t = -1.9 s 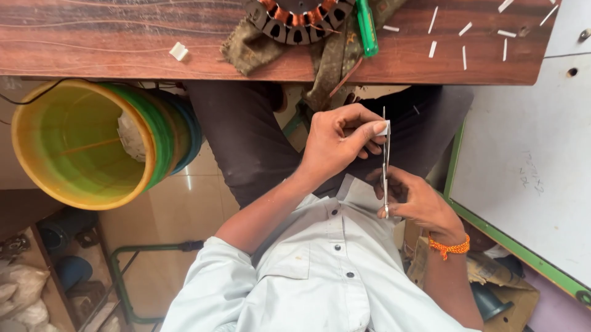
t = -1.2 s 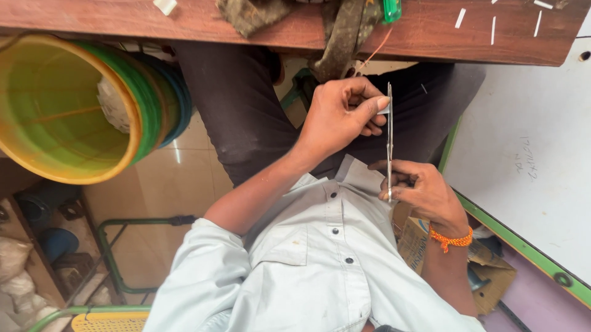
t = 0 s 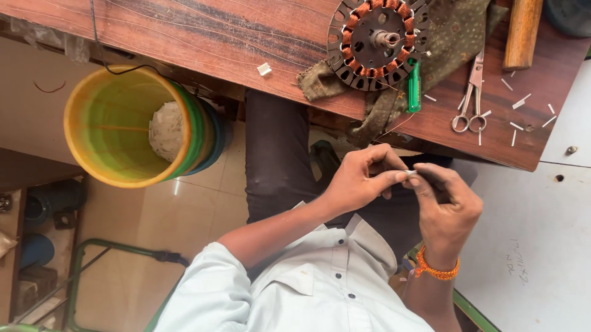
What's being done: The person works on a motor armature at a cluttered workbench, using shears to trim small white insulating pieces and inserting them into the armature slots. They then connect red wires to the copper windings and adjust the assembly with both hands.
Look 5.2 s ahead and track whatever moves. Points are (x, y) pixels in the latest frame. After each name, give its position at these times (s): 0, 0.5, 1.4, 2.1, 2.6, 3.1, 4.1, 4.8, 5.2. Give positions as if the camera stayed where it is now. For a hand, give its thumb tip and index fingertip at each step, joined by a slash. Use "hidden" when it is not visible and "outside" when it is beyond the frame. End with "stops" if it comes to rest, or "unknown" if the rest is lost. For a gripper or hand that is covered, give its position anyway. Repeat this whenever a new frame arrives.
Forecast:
small white insulating piece: (411, 173) (458, 139) (411, 65) (386, 74) (378, 75) (377, 161) (334, 119) hidden hidden
left hand: (405, 176)/(402, 175) (351, 93)/(361, 58) (387, 84)/(386, 75) (372, 99)/(372, 92) (364, 99)/(365, 88) (372, 169)/(377, 155) (333, 120)/(355, 117) (365, 84)/(366, 63) (372, 82)/(370, 69)
right hand: (411, 175)/(419, 166) (465, 139)/(469, 136) (415, 66)/(421, 65) (389, 75)/(396, 73) (386, 77)/(389, 74) (385, 163)/(392, 158) (464, 139)/(473, 138) (477, 135)/(480, 134) (486, 136)/(489, 132)

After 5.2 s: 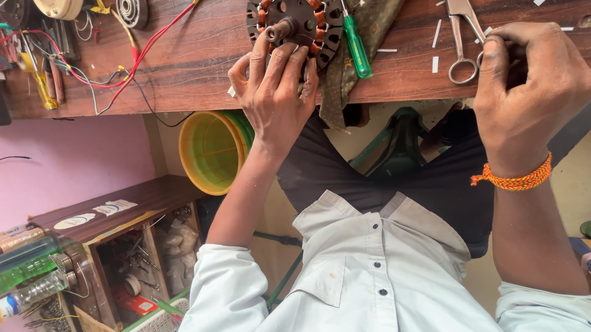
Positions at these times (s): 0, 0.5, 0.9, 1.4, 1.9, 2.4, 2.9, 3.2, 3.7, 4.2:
metal scissors: (460, 11) (460, 11) (453, 31) (472, 163) (374, 186) (375, 182) (467, 64) (384, 26) stops
copper-wound motor armature: (294, 23) (291, 30) (278, 65) (278, 65) (278, 65) (278, 65) (278, 65) (278, 65) (278, 65) (253, 38)
small white insulating piece: hidden (288, 65) (300, 132) (335, 145) (358, 155) (361, 149) (368, 158) (354, 160) (372, 152) (360, 60)
left hand: (309, 58)/(300, 47) (300, 73)/(298, 61) (298, 132)/(297, 117) (323, 145)/(332, 126) (350, 150)/(359, 151) (356, 143)/(362, 147) (359, 157)/(364, 153) (343, 162)/(352, 154) (359, 155)/(370, 149) (297, 77)/(280, 69)
right hand: (502, 53)/(501, 47) (483, 64)/(490, 57) (469, 102)/(479, 85) (448, 186)/(456, 154) (372, 248)/(371, 213) (383, 235)/(380, 215) (501, 113)/(546, 91) (455, 81)/(458, 51) (374, 156)/(383, 144) (362, 59)/(367, 53)

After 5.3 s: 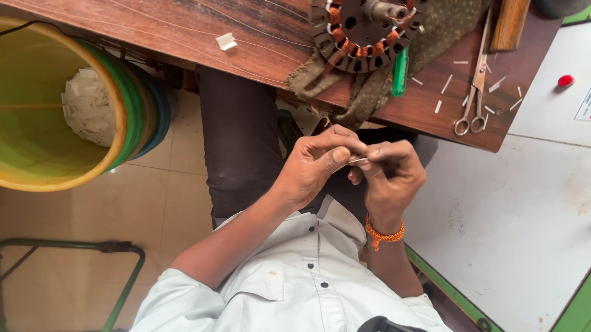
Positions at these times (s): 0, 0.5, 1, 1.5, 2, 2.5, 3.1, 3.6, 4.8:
metal scissors: (479, 76) (479, 76) (469, 122) (394, 193) (399, 196) (424, 183) (455, 114) stops
small white insulating piece: (358, 160) (380, 175) (403, 151) (402, 159) (403, 163) (408, 148) (395, 158) (407, 137) (366, 51)
left hand: (346, 152)/(366, 144) (376, 174)/(381, 165) (396, 149)/(401, 142) (399, 155)/(399, 155) (404, 155)/(402, 159) (404, 143)/(405, 141) (383, 161)/(384, 155) (375, 150)/(381, 135) (358, 56)/(360, 31)
right hand: (364, 155)/(373, 154) (412, 147)/(426, 151) (442, 165)/(470, 143) (366, 239)/(359, 200) (374, 246)/(364, 214) (393, 229)/(387, 200) (424, 153)/(430, 135) (412, 136)/(420, 136) (381, 57)/(375, 45)

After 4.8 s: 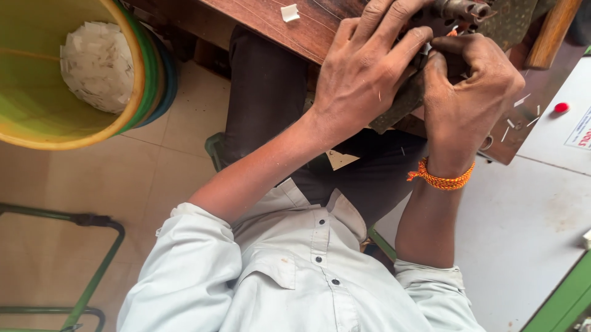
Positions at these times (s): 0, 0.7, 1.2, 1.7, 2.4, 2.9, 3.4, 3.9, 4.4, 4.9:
copper-wound motor armature: (439, 14) (444, 1) (448, 13) (448, 8) (451, 9) (456, 25) (441, 30) (426, 35) (426, 30) (417, 30)
left hand: (412, 54)/(422, 29) (409, 47)/(418, 31) (413, 61)/(419, 37) (415, 53)/(421, 34) (407, 51)/(416, 34) (402, 62)/(416, 35) (408, 73)/(412, 48) (409, 61)/(432, 42) (417, 60)/(444, 45) (414, 60)/(433, 40)
right hand: (441, 58)/(438, 45) (433, 49)/(434, 40) (451, 42)/(447, 35) (451, 41)/(458, 24) (440, 51)/(458, 24) (440, 39)/(453, 29) (432, 57)/(431, 76) (484, 111)/(478, 120) (453, 112)/(456, 116) (464, 128)/(451, 127)

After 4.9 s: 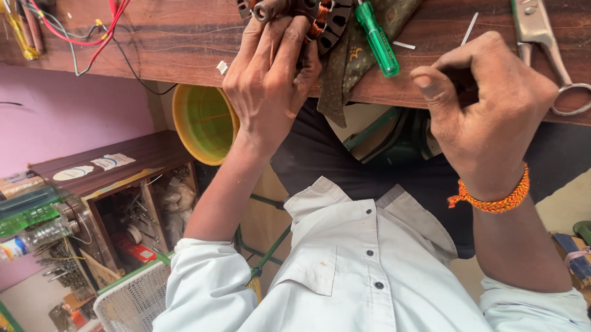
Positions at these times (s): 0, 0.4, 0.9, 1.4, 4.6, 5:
copper-wound motor armature: (294, 11) (293, 17) (292, 12) (292, 12) (320, 3) (327, 8)
left hand: (305, 40)/(299, 16) (300, 53)/(296, 41) (269, 85)/(259, 74) (309, 129)/(298, 98) unknown
right hand: (419, 87)/(449, 83) (437, 78)/(452, 68) (332, 71)/(341, 50) (324, 93)/(339, 92) outside (376, 23)/(371, 37)

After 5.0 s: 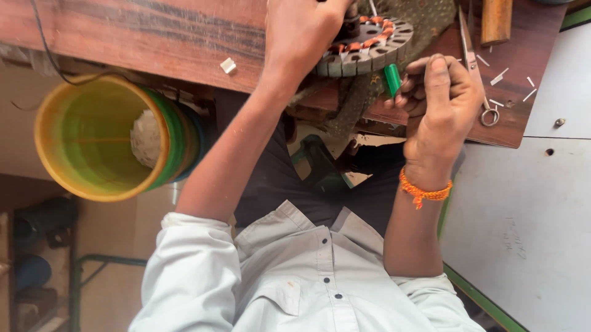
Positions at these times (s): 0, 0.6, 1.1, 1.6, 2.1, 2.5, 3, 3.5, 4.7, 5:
copper-wound motor armature: (360, 44) (361, 51) (372, 39) (370, 37) (371, 39) (379, 35) (375, 34) (369, 30) (363, 57) (358, 52)
right hand: (443, 56)/(416, 68) (386, 12)/(385, 12) (395, 22)/(385, 10) (442, 12)/(432, 6) (411, 79)/(407, 87) (579, 181)/(576, 182) (413, 57)/(418, 52) (393, 62)/(398, 55) (372, 92)/(370, 91) (368, 90)/(372, 89)

